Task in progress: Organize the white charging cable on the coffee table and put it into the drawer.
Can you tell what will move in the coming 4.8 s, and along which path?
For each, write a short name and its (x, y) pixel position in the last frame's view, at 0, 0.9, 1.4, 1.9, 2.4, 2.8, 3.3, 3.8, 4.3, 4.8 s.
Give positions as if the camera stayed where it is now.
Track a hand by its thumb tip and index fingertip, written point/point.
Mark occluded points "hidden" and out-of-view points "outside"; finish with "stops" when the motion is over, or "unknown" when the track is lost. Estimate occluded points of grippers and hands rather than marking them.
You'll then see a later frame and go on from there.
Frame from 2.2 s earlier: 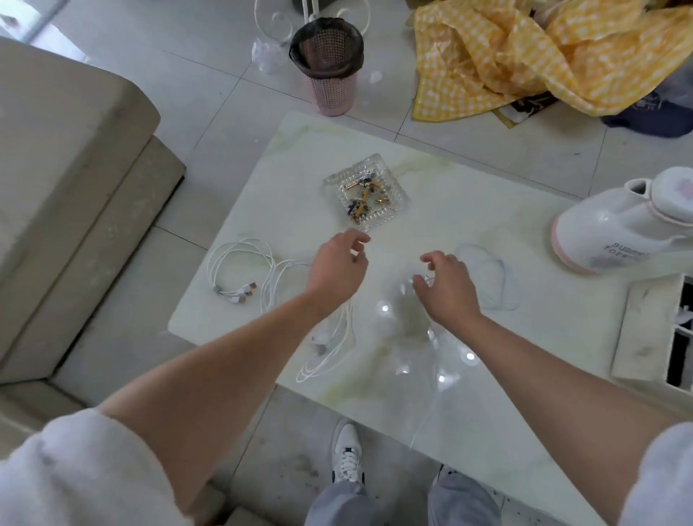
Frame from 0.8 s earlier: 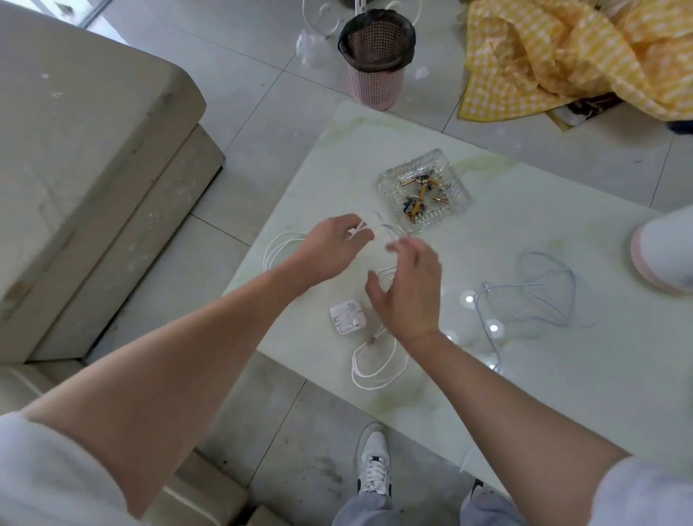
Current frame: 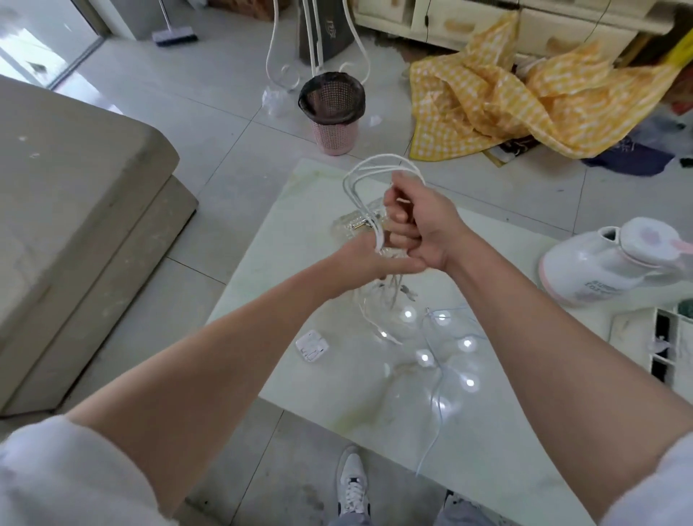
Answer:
white charging cable bundle: (377, 217) (454, 326) (489, 382) (523, 400) (551, 420) (564, 418) (680, 458) outside outside (569, 485)
small white earphone case: (312, 346) (312, 346) (327, 350) (509, 345) (558, 401) (593, 411) outside outside outside (597, 437)
pale blue charging cable: (439, 342) (439, 342) (439, 342) (439, 342) (466, 360) (455, 343) (653, 445) (680, 504) (679, 513) (550, 433)
left hand: (420, 268)/(417, 258) (429, 288)/(437, 292) (328, 360)/(325, 335) (519, 357)/(494, 315) (458, 367)/(437, 380) (447, 359)/(443, 353) outside/(667, 381) outside outside/(684, 440) (622, 443)/(599, 440)
right hand: (391, 180)/(393, 200) (432, 303)/(425, 292) (481, 330)/(467, 323) (510, 336)/(515, 319) (540, 384)/(555, 378) (573, 396)/(573, 391) (690, 373)/(643, 356) outside/(689, 429) outside (650, 420)/(602, 423)

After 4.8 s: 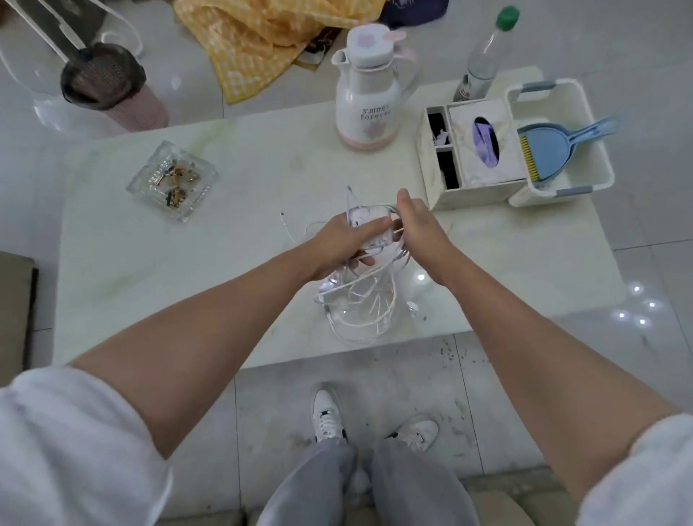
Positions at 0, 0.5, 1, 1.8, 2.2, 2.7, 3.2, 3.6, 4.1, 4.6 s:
white charging cable bundle: (364, 277) (425, 320) (444, 316) (445, 352) (430, 380) (447, 367) (450, 362) (435, 425) (429, 372) (436, 351)
small white earphone case: (371, 228) (444, 278) (459, 288) (457, 321) (468, 383) (449, 341) hidden hidden hidden (437, 357)
pale blue charging cable: (325, 244) (335, 250) (348, 258) (344, 279) (359, 308) (341, 289) (332, 294) (379, 355) (400, 353) (421, 343)
cream wooden drawer: hidden (432, 342) (429, 328) (449, 364) (452, 381) stops
left hand: (391, 220)/(389, 232) (455, 280)/(441, 278) (467, 291)/(460, 275) (470, 322)/(456, 301) (477, 394)/(467, 378) (462, 349)/(455, 343) (467, 353)/(452, 330) (443, 407)/(433, 400) (403, 359)/(399, 364) (419, 349)/(411, 346)
right hand: (401, 189)/(391, 218) (487, 352)/(480, 357) (438, 335)/(437, 331) (454, 394)/(452, 398) (489, 368)/(473, 363) (456, 349)/(471, 326) (470, 345)/(477, 359) (419, 366)/(411, 362) (404, 363)/(424, 337) (458, 341)/(463, 335)

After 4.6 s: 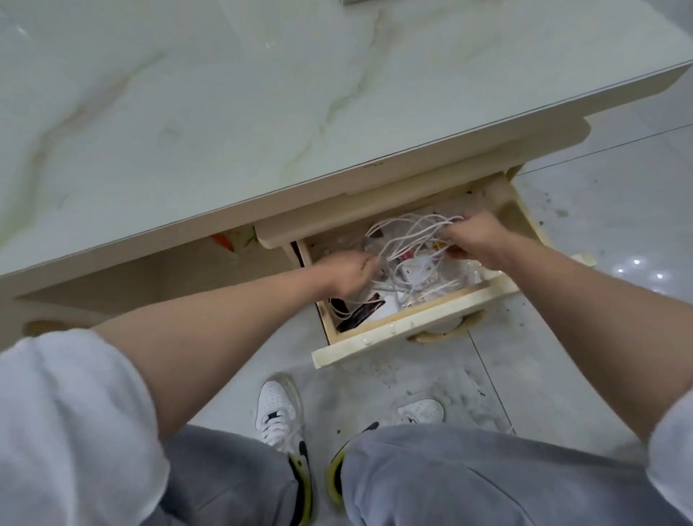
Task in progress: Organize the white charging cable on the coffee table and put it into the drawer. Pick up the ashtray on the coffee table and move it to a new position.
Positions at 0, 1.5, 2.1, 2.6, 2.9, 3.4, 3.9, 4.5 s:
white charging cable bundle: (409, 255) (371, 233) hidden hidden hidden hidden hidden hidden
cream wooden drawer: (439, 291) (413, 247) (375, 228) (375, 228) hidden hidden hidden hidden
square glass ashtray: outside outside outside outside outside outside (49, 91) outside
left hand: (381, 259)/(373, 268) (322, 128)/(324, 130) (324, 133)/(325, 133) outside outside outside outside outside
right hand: (442, 237)/(448, 234) (439, 201)/(430, 213) (373, 210)/(365, 228) outside outside outside outside outside

